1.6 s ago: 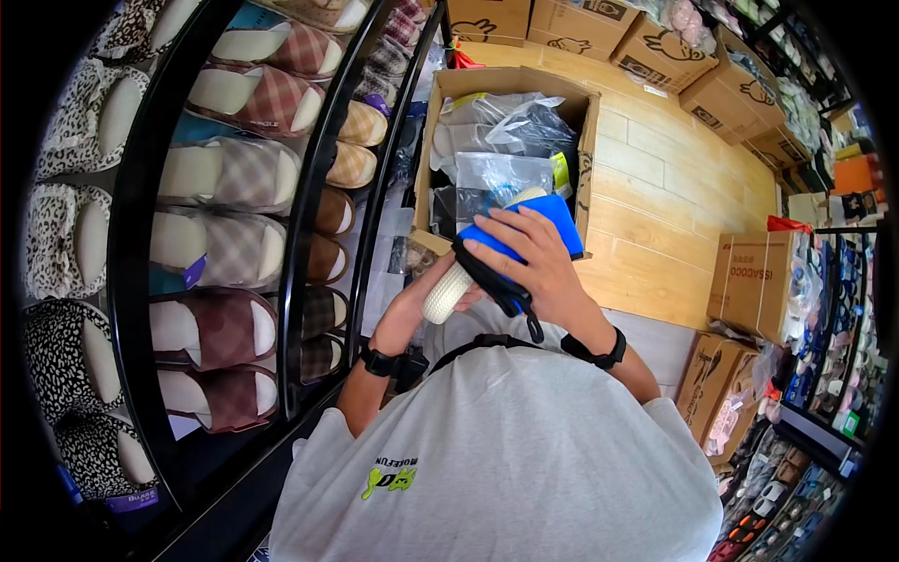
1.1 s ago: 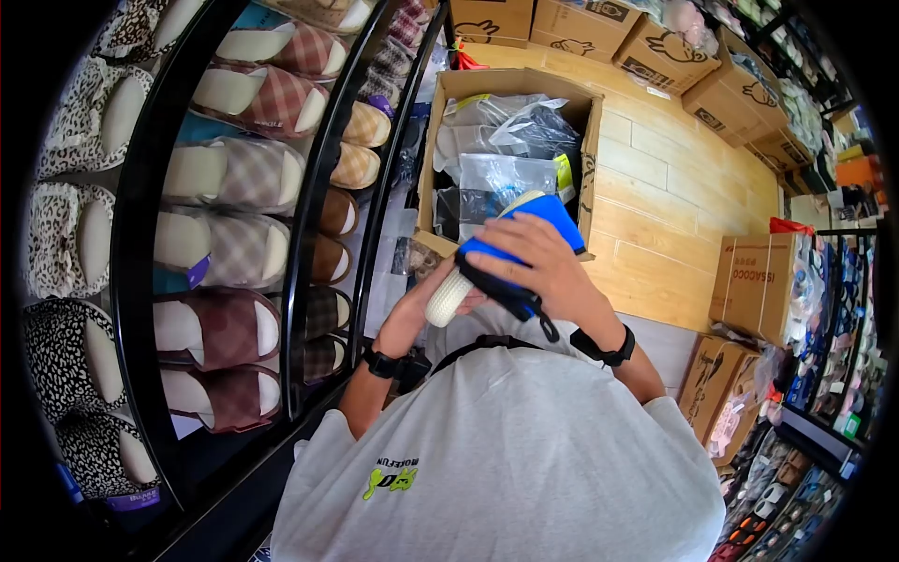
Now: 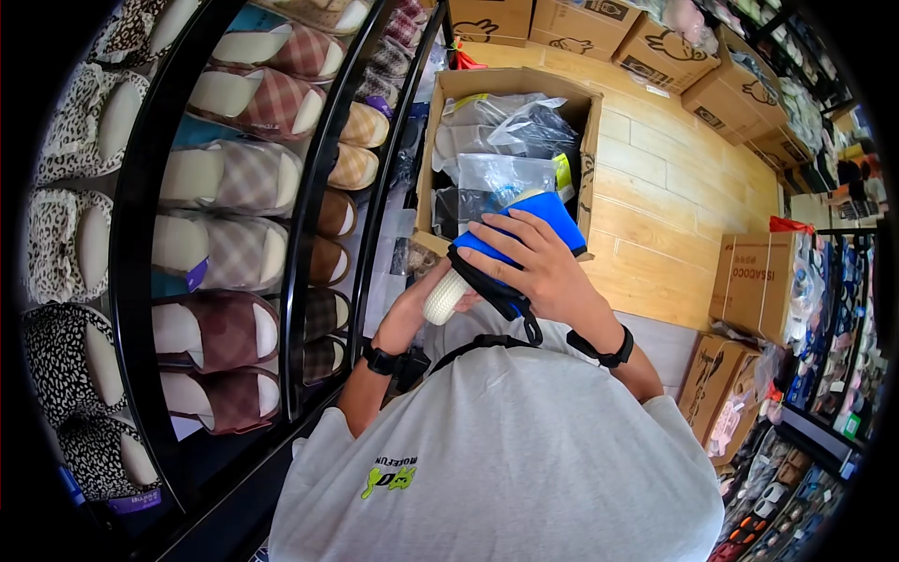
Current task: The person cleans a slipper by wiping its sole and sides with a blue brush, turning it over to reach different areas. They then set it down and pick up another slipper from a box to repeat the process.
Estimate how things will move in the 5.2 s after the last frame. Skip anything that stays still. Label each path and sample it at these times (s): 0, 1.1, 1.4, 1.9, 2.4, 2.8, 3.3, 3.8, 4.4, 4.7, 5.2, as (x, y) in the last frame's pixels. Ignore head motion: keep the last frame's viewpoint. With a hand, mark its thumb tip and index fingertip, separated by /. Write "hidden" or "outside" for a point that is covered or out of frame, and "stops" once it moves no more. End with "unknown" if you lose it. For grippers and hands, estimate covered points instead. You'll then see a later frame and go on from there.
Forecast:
cream slipper with cartoon print: (480, 259) (473, 262) (473, 263) (474, 263) (479, 264) (476, 264) (473, 267) (477, 264) (464, 234) (454, 226) (453, 220)
blue and black cleaning brush pad: (517, 249) (499, 256) (516, 242) (510, 251) (517, 252) (515, 254) (508, 256) (507, 264) (565, 243) (542, 277) (521, 278)
left hand: (438, 266)/(468, 269) (432, 281)/(454, 272) (449, 248)/(471, 288) (439, 259)/(472, 280) (445, 259)/(467, 279) (442, 261)/(466, 275) (439, 264)/(463, 281) (446, 263)/(470, 266) (445, 218)/(490, 245) (445, 223)/(483, 236) (438, 222)/(471, 236)
right hand: (502, 280)/(461, 246) (487, 291)/(446, 263) (502, 265)/(463, 234) (492, 281)/(457, 246) (500, 281)/(464, 248) (501, 277)/(465, 247) (495, 281)/(459, 251) (489, 302)/(464, 258) (545, 250)/(540, 211) (529, 276)/(524, 253) (505, 289)/(498, 262)

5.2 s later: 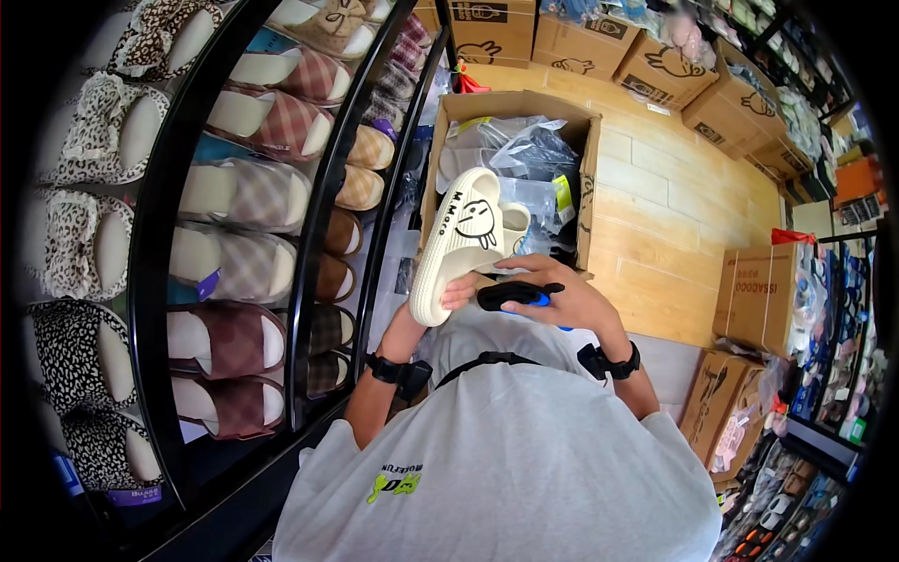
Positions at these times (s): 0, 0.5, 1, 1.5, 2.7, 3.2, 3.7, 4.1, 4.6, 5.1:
cream slipper with cartoon print: (458, 243) (461, 246) (460, 247) (458, 247) (475, 268) stops
blue and black cleaning brush pad: (521, 298) (516, 297) (512, 300) (517, 289) (528, 250) (521, 255) (519, 264) (510, 269) (500, 271) (510, 270)
left hand: (443, 244)/(474, 259) (449, 247)/(481, 259) (446, 247)/(481, 261) (439, 240)/(477, 258) (459, 244)/(483, 287) (454, 248)/(484, 296) (454, 245)/(479, 268) (451, 247)/(478, 262) (438, 243)/(467, 272) (448, 240)/(480, 277)
right hand: (506, 308)/(500, 283) (504, 310)/(500, 278) (501, 311)/(498, 280) (505, 299)/(504, 274) (508, 277)/(494, 232) (507, 280)/(482, 241) (503, 293)/(476, 259) (491, 303)/(464, 271) (483, 304)/(454, 275) (500, 297)/(465, 272)

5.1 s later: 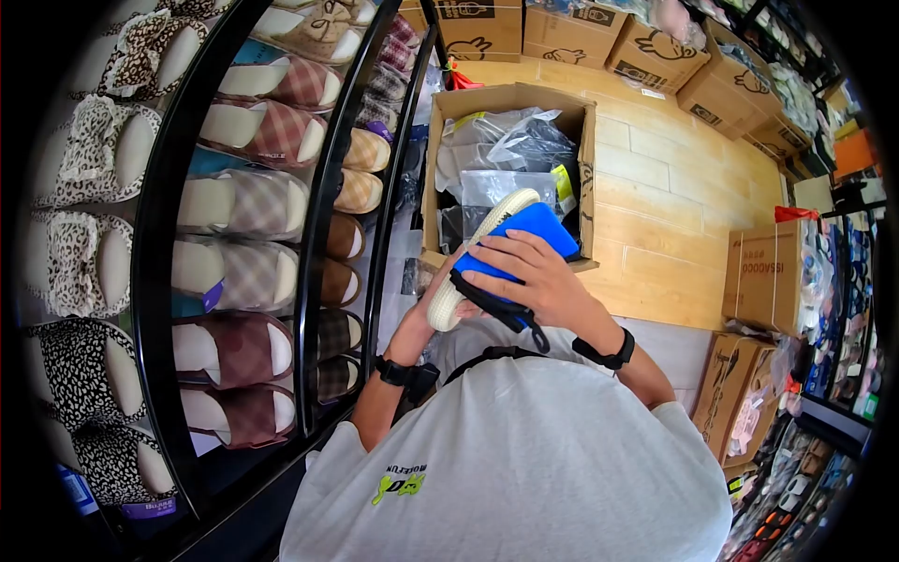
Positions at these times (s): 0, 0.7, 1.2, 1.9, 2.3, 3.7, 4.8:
blue and black cleaning brush pad: (513, 261) (526, 245) (505, 255) (512, 250) (516, 251) (517, 268) (534, 238)
left hand: (450, 236)/(483, 271) (452, 240)/(489, 281) (441, 245)/(473, 269) (447, 249)/(480, 281) (443, 247)/(480, 267) (455, 236)/(486, 251) (458, 241)/(494, 284)
right hand: (504, 289)/(467, 266) (501, 272)/(482, 231) (493, 284)/(456, 251) (504, 277)/(467, 245) (501, 281)/(469, 244) (494, 300)/(468, 269) (509, 265)/(492, 223)

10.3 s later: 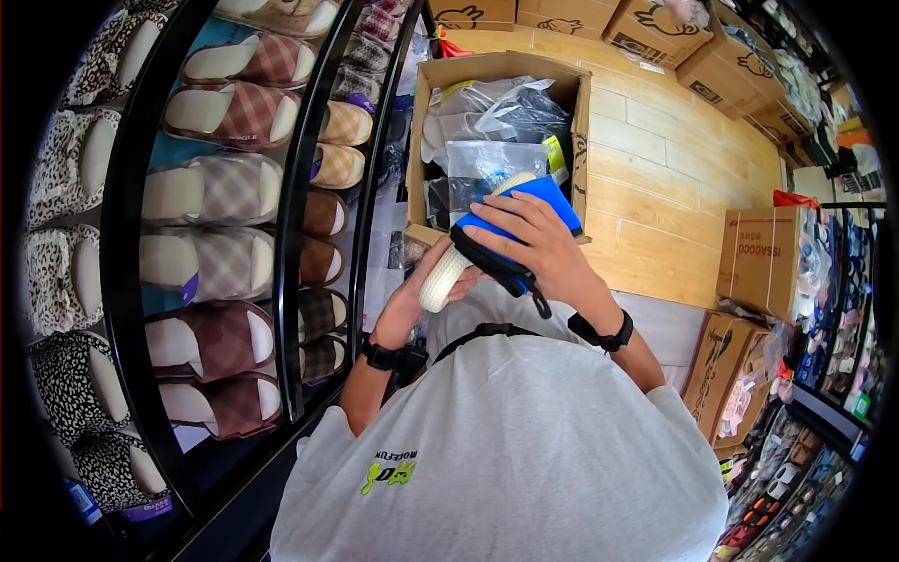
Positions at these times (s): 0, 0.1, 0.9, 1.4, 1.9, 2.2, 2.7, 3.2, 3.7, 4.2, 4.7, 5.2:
cream slipper with cartoon print: (473, 244) (474, 246) (474, 245) (471, 242) (478, 242) (477, 238) (466, 223) (460, 227) (477, 245) (472, 221) (458, 202) (449, 209)
blue and black cleaning brush pad: (515, 230) (524, 223) (532, 216) (532, 217) (539, 224) (501, 260) (476, 266) (469, 265) (525, 234) (521, 195) (485, 191) (470, 205)
left hand: (448, 220)/(488, 261) (452, 219)/(494, 263) (456, 216)/(491, 256) (446, 217)/(487, 253) (447, 216)/(481, 254) (435, 217)/(467, 223) (433, 205)/(468, 213) (423, 211)/(448, 206) (442, 219)/(474, 259) (445, 202)/(460, 239) (428, 213)/(448, 214) (418, 190)/(442, 221)
right hand: (504, 257)/(468, 221) (508, 248)/(475, 210) (509, 239)/(487, 193) (511, 244)/(482, 205) (512, 255)/(490, 207) (493, 298)/(445, 270) (472, 293)/(418, 266) (462, 291)/(414, 258) (511, 265)/(466, 225) (505, 237)/(467, 189) (462, 231)/(432, 180) (454, 235)/(414, 197)

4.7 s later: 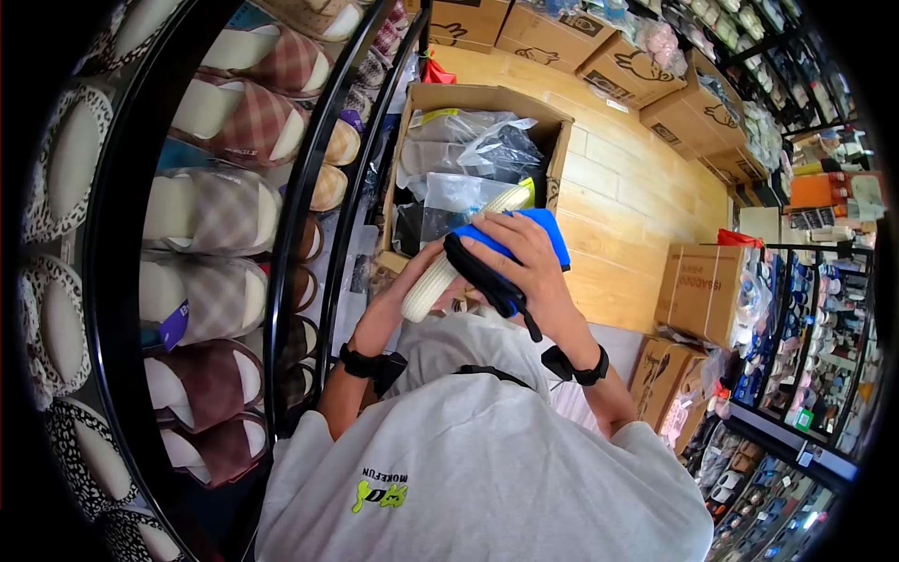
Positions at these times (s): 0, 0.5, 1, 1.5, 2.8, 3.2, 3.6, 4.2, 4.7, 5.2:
cream slipper with cartoon print: (462, 253) (448, 257) (450, 262) (447, 272) (436, 281) (431, 284) (431, 277) (423, 274) (422, 269) (421, 263)
blue and black cleaning brush pad: (507, 259) (495, 272) (473, 296) (481, 298) (476, 300) (471, 303) (471, 290) (476, 276) (481, 280) (475, 288)
left hand: (432, 260)/(450, 263) (418, 233)/(441, 268) (416, 239)/(450, 271) (415, 254)/(440, 271) (409, 255)/(439, 278) (412, 259)/(438, 289) (407, 253)/(435, 279) (401, 244)/(431, 281) (399, 240)/(427, 270) (397, 241)/(426, 264)
right hand: (477, 290)/(460, 242) (473, 295)/(445, 260) (460, 318)/(423, 292) (466, 314)/(434, 281) (466, 316)/(433, 290) (462, 322)/(429, 295) (453, 304)/(429, 270) (458, 296)/(432, 259) (459, 297)/(443, 260) (457, 302)/(438, 270)

